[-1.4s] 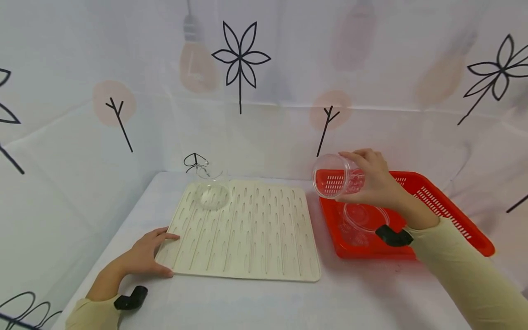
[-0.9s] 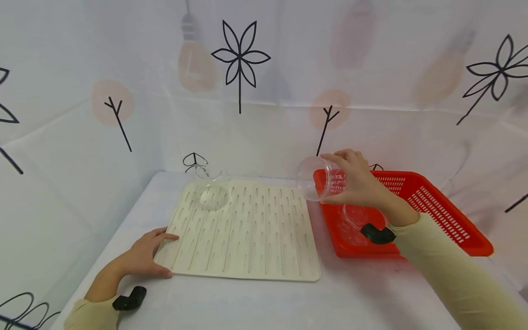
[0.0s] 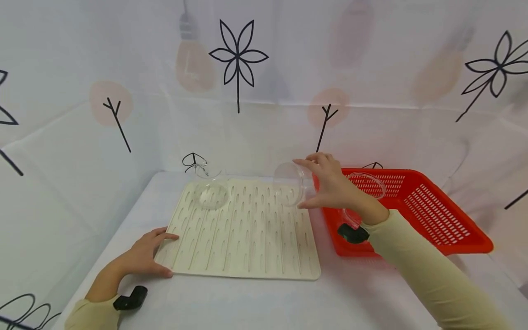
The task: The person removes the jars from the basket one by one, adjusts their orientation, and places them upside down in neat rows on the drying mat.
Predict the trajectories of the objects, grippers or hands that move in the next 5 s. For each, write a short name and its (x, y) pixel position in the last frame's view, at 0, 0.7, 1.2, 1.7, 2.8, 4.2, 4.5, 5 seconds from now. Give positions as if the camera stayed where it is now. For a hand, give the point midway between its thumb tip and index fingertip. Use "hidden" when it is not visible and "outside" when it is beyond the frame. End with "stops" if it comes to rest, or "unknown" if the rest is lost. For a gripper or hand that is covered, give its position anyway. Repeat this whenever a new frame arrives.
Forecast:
clear plastic jar: (295, 184) (284, 187) (278, 189) (275, 191) (264, 193) (268, 182) (266, 180) (266, 177)
left hand: (182, 256) (197, 231) (218, 214) (237, 204) (269, 190) (260, 188) (256, 185) (255, 184)
right hand: (304, 185) (292, 188) (286, 190) (281, 193) (273, 196) (289, 177) (294, 179) (295, 183)

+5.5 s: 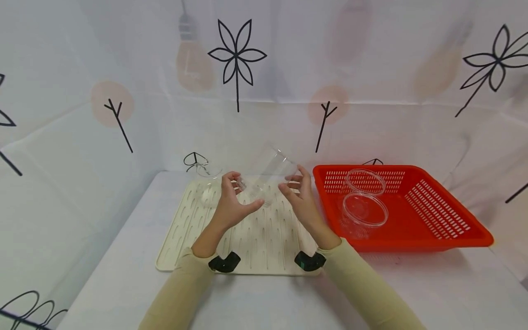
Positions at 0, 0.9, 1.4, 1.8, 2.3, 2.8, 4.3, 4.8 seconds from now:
left hand: (258, 187) (262, 195) (249, 201) (235, 216) (213, 229) (196, 243) (182, 255) (182, 256)
right hand: (296, 176) (292, 173) (290, 172) (289, 171) (284, 170) (280, 170) (277, 179) (278, 178)

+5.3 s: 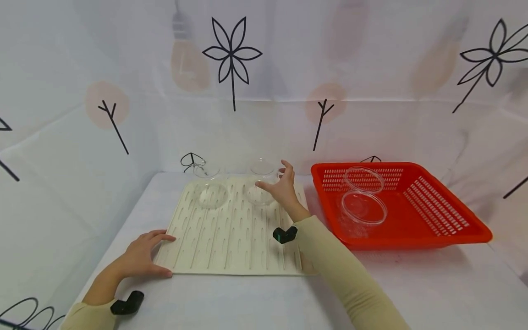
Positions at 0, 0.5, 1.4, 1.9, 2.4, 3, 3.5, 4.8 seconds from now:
right hand: (277, 170) (279, 165) (301, 152) (325, 150) (349, 149) (376, 150) (393, 154) (385, 183)

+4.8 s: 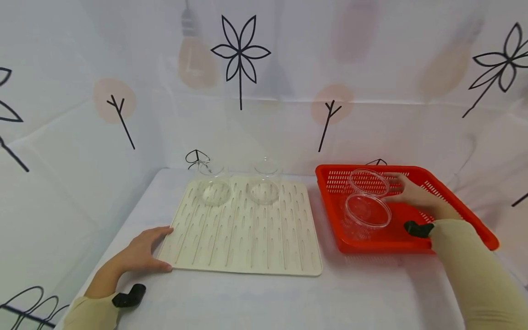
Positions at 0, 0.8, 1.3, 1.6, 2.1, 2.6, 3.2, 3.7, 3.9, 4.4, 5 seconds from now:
clear plastic jar: (365, 191) (365, 191) (365, 188) (372, 183) (380, 172) (375, 165) (365, 159) (349, 157) (343, 157) (330, 160) (319, 163)
right hand: (391, 187) (384, 189) (386, 186) (394, 178) (399, 165) (391, 159) (376, 156) (361, 154) (355, 155) (343, 158) (332, 161)

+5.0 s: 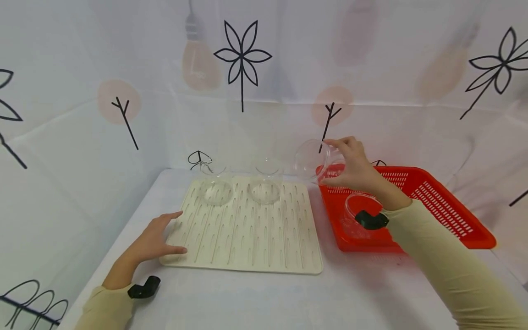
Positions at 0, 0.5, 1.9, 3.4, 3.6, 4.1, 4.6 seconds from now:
clear plastic jar: (318, 163) (308, 164) (286, 172) (265, 185) (265, 185) (269, 184) (269, 182)
left hand: (191, 232) (202, 222) (238, 197) (269, 183) (268, 184) (261, 186) (255, 187)
right hand: (331, 161) (322, 164) (297, 172) (276, 186) (275, 186) (283, 177) (295, 174)

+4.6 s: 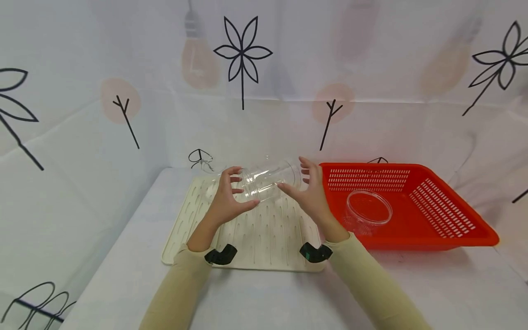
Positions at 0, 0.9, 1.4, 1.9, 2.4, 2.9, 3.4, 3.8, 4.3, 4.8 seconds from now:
clear plastic jar: (270, 180) (269, 176) (268, 175) (266, 175) (263, 175) (260, 175) (256, 178) (247, 184) (234, 191) (220, 202)
left hand: (256, 185) (253, 183) (254, 188) (254, 191) (252, 192) (240, 205) (218, 223) (199, 237) (190, 246) (185, 250)
right hand: (296, 171) (290, 188) (292, 179) (286, 175) (284, 172) (281, 171) (275, 174) (265, 178) (252, 185) (236, 195)

